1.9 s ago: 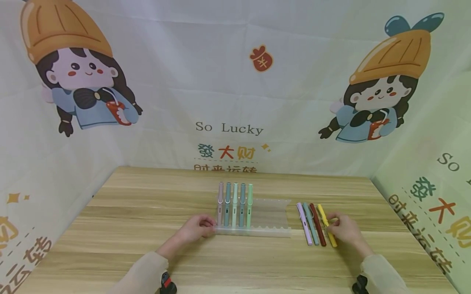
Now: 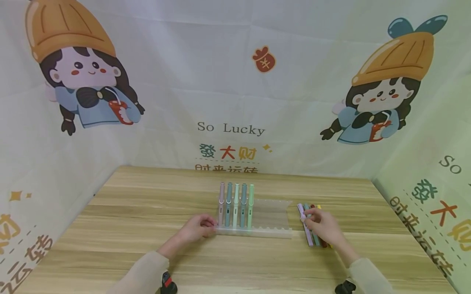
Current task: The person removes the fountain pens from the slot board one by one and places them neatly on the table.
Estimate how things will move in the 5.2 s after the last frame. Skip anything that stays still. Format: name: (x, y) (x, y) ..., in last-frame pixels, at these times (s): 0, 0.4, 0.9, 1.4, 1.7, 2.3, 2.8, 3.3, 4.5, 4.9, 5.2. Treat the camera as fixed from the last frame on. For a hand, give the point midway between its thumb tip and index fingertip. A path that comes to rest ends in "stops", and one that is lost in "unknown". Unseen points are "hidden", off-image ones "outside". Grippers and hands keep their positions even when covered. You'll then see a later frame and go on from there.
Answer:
light green fountain pen: (251, 207) (251, 207) (251, 207) (251, 207) (251, 207) (251, 207) (250, 206) (252, 203) (282, 202) (295, 203) (305, 204)
right hand: (294, 212) (280, 214) (267, 212) (254, 208) (249, 207) (245, 207) (245, 205) (246, 201) (274, 199) (285, 199) (295, 200)

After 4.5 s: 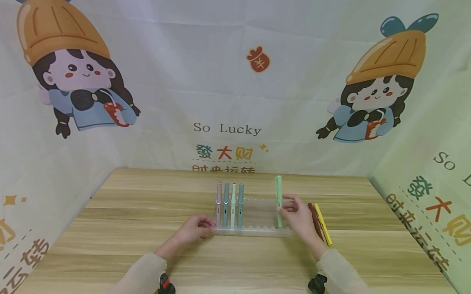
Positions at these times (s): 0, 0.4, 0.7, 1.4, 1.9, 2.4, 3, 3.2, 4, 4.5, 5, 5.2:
light green fountain pen: (279, 201) (292, 202) (302, 203) (323, 208) (330, 213) (331, 221) stops
right hand: (271, 198) (282, 198) (292, 199) (310, 202) (318, 206) (319, 214) (319, 217) (319, 217) (318, 218) (309, 213) (289, 212) (283, 212)

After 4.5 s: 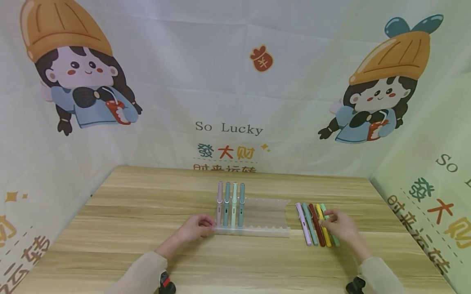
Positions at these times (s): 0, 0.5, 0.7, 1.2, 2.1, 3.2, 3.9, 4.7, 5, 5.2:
gray-blue fountain pen: (241, 205) (241, 205) (241, 205) (241, 205) (241, 205) (242, 204) (242, 201) (259, 201) (268, 201) (275, 201)
right hand: (310, 213) (290, 213) (284, 212) (265, 212) (246, 210) (237, 207) (237, 200) (253, 197) (261, 196) (267, 197)

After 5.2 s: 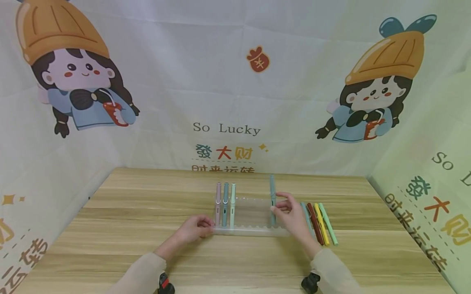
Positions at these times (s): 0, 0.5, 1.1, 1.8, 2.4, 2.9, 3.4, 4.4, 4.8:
gray-blue fountain pen: (273, 201) (289, 201) (310, 202) (329, 207) (337, 219) (337, 224) stops
right hand: (265, 196) (281, 196) (299, 198) (318, 202) (325, 213) (324, 218) (324, 218) (322, 214) (304, 213)

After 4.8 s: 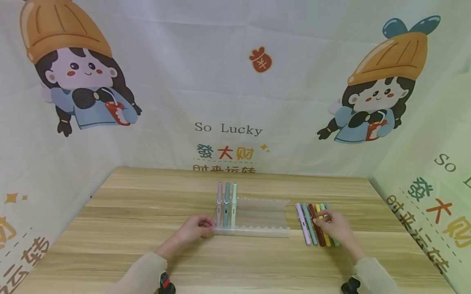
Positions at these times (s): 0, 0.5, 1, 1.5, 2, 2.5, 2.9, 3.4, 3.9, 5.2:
pale mint-white fountain pen: (234, 205) (234, 205) (234, 205) (234, 205) (234, 205) (234, 205) (234, 205) (235, 204) (236, 201) (270, 201)
right hand: (305, 213) (282, 211) (263, 211) (248, 209) (239, 205) (231, 204) (230, 205) (230, 203) (232, 198) (264, 197)

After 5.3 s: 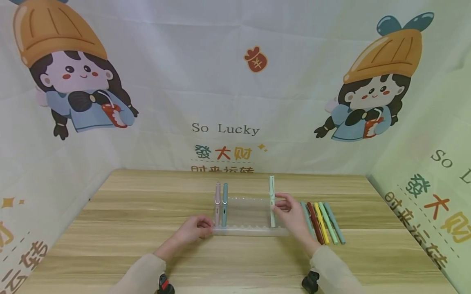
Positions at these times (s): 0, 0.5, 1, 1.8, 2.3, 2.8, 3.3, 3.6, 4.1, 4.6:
pale mint-white fountain pen: (272, 201) (291, 201) (308, 202) (332, 206) (342, 209) (342, 215) (341, 220) stops
right hand: (265, 197) (282, 198) (297, 198) (320, 201) (330, 204) (331, 210) (330, 214) stops

